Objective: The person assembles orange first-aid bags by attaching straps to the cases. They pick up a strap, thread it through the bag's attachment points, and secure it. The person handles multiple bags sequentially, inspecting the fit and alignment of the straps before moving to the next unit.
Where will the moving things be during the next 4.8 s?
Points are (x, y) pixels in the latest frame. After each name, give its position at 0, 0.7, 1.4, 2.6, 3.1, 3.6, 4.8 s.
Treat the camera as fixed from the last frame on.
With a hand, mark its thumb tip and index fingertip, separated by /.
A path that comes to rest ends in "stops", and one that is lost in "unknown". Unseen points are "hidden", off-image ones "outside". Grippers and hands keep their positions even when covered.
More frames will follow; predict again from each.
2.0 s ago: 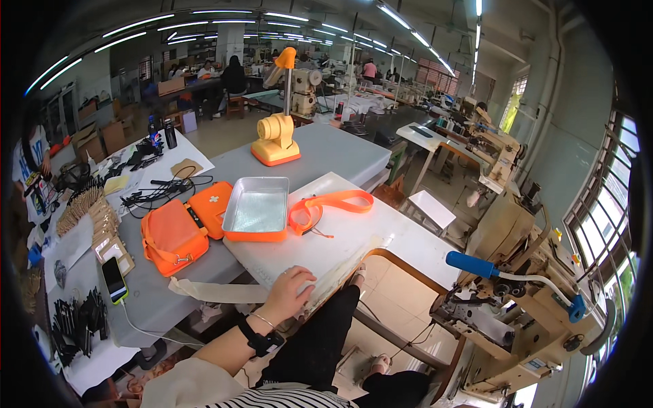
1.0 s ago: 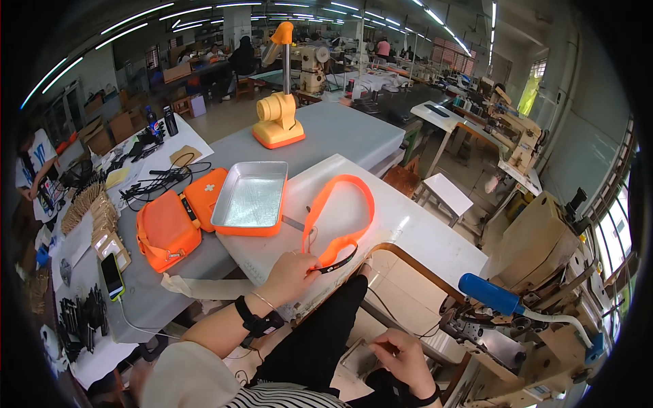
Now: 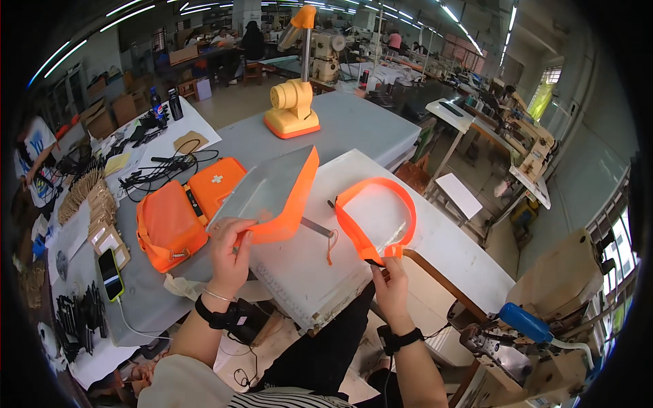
orange zipper strap loop with black handle: (374, 219) (412, 304) (406, 351) (384, 346) (384, 343) (356, 330) (336, 330)
orange case shell with silver lining: (270, 197) (313, 237) stops
left hand: (249, 233)/(252, 225) (362, 330)/(370, 287) (343, 339)/(349, 333) (338, 314)/(353, 300) (334, 310)/(348, 297) (302, 283)/(317, 279) (227, 258)/(233, 270)
right hand: (375, 267)/(378, 262) (419, 319)/(423, 303) (441, 360)/(440, 345) unknown

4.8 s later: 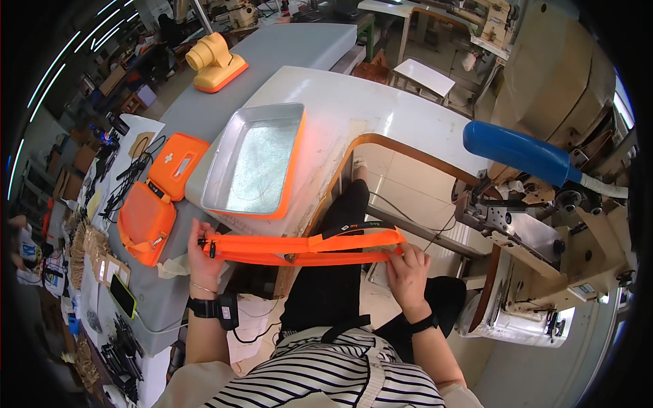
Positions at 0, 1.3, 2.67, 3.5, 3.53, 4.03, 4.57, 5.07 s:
orange zipper strap loop with black handle: (304, 247) (316, 247) (377, 271) (459, 291) (457, 289) (452, 301) (460, 310) hidden
orange case shell with silver lining: (254, 160) (254, 160) (253, 163) (370, 302) (369, 303) (370, 311) (382, 297) (382, 291)
left hand: (193, 220)/(203, 228) (195, 219)/(208, 199) (246, 215)/(238, 196) (275, 275)/(294, 260) (278, 272)/(297, 259) (344, 264)/(344, 253) (251, 230)/(251, 229) (171, 243)/(144, 226)
right hand: (390, 263)/(390, 252) (412, 281)/(413, 282) (413, 297)/(400, 296) (453, 308)/(450, 275) (450, 306)/(446, 277) (445, 303)/(441, 289) (454, 310)/(449, 297) (452, 302)/(455, 288)

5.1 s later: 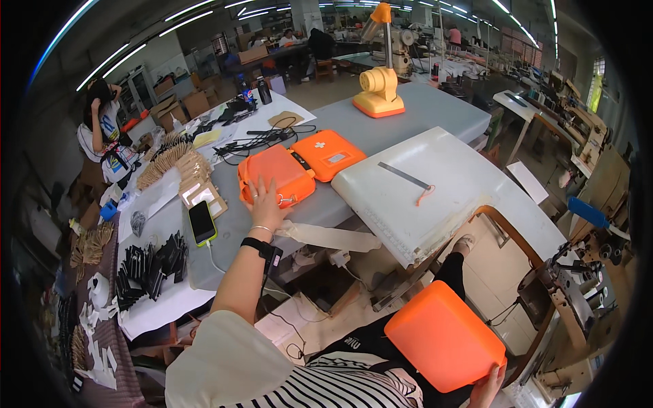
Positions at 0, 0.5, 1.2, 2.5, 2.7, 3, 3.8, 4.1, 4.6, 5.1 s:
orange case shell with silver lining: (445, 336) (444, 333) (433, 328) stops
orange first-aid bag with shoulder strap: (289, 170) (278, 175) (276, 160) (352, 166) (348, 165) (352, 166) (348, 164) (347, 163) (350, 163) (358, 165)
left hand: (287, 210)/(272, 181) (249, 206)/(249, 198) (250, 185)/(252, 179) (316, 174)/(310, 172) (309, 170)/(307, 167) (317, 160)/(313, 164) (302, 138)/(306, 132) (315, 148)/(303, 155) (310, 163)/(308, 162) (318, 154)/(315, 154)
right hand: (494, 363)/(499, 354) (502, 358)/(502, 350) (494, 346)/(494, 337) (491, 353)/(491, 344) (493, 352)/(490, 344) (492, 354)/(489, 345) (491, 353)/(484, 347) (489, 354)/(484, 346) (486, 353)/(482, 344) (484, 347)/(478, 340)

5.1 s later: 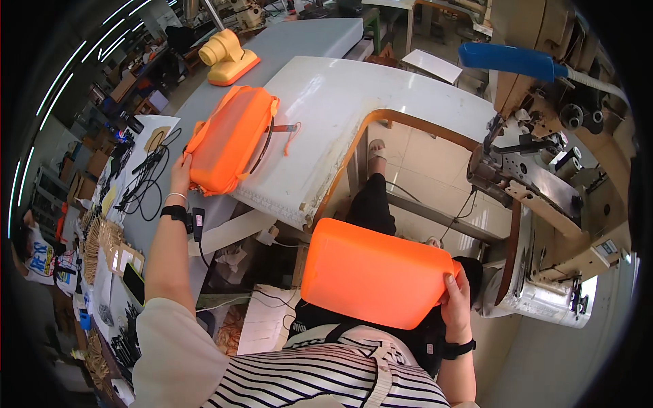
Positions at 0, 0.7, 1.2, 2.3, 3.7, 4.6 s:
orange zipper strap loop with black handle: (454, 270) (445, 269) (412, 289) (389, 231) (379, 231) (380, 219)
orange case shell with silver lining: (377, 273) (355, 258) (324, 234) (305, 191) (293, 180) (290, 159)
orange first-aid bag with shoulder strap: (232, 140) (218, 138) stops
left hand: (186, 155)/(186, 156) (298, 297)/(302, 275) (276, 221)/(284, 181) (258, 248)/(269, 238) (275, 228)/(282, 221) (302, 246)/(308, 243)
right hand: (449, 271)/(441, 263) (445, 285)/(430, 266) (426, 298)/(412, 252) (419, 195)/(390, 189) (377, 211)/(375, 202) (394, 178)/(383, 178)

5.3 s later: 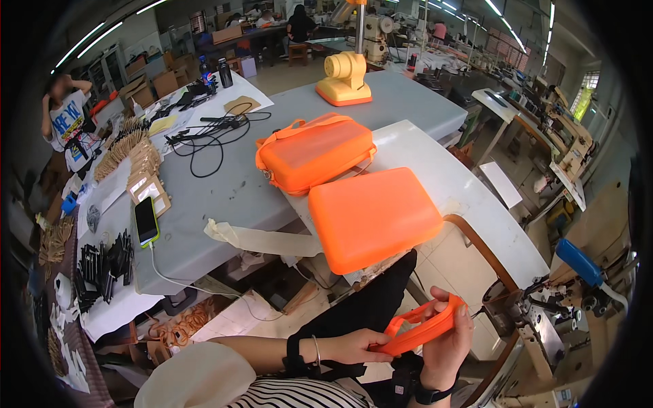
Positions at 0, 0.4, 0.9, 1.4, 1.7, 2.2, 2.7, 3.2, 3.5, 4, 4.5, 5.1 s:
orange zipper strap loop with black handle: (420, 326) (424, 321) (398, 296) (362, 282) (358, 283) (387, 345) (388, 336) (397, 322) (392, 327) (345, 330) (357, 318) (363, 310)
left hand: (387, 361)/(395, 349) (346, 350)/(346, 356) (314, 316)/(324, 305) (274, 247)/(302, 228) (275, 231)/(297, 204) (307, 301)/(313, 288) (368, 327)/(379, 317) (342, 307)/(354, 306) (335, 325)/(352, 313) (328, 325)/(349, 316) (307, 193)/(319, 184) (300, 188)/(295, 183)
right hand: (469, 305)/(441, 301) (510, 279)/(496, 265) (487, 274)/(477, 263) (437, 295)/(423, 301) (416, 346)/(406, 343) (467, 365)/(453, 360) (425, 342)/(415, 337) (481, 303)/(472, 308) (479, 306)/(470, 311) (359, 352)/(360, 331) (366, 343)/(370, 334) (376, 325)/(378, 317)

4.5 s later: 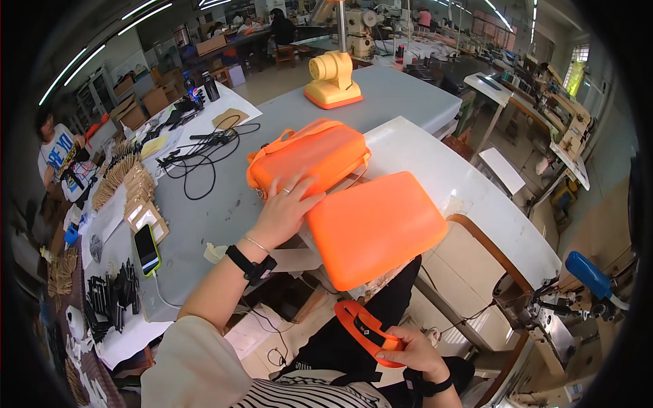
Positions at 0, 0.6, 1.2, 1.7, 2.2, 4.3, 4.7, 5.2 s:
orange zipper strap loop with black handle: (365, 331) (371, 322) (371, 323) (373, 323) (376, 320) (404, 309) (398, 307) (402, 301)
left hand: (304, 209)/(314, 199) (296, 204)/(290, 200) (299, 204)/(293, 206) (294, 208)/(291, 204) (288, 203)/(287, 191) (351, 313)/(350, 314) (340, 312)/(339, 315) (334, 317)/(336, 313)
right hand: (375, 356)/(380, 346) (385, 337)/(387, 328) (386, 340)/(386, 330) (389, 344)/(389, 334) (390, 338)/(395, 327) (472, 292)/(476, 275) (465, 287)/(469, 270) (460, 285)/(461, 272)

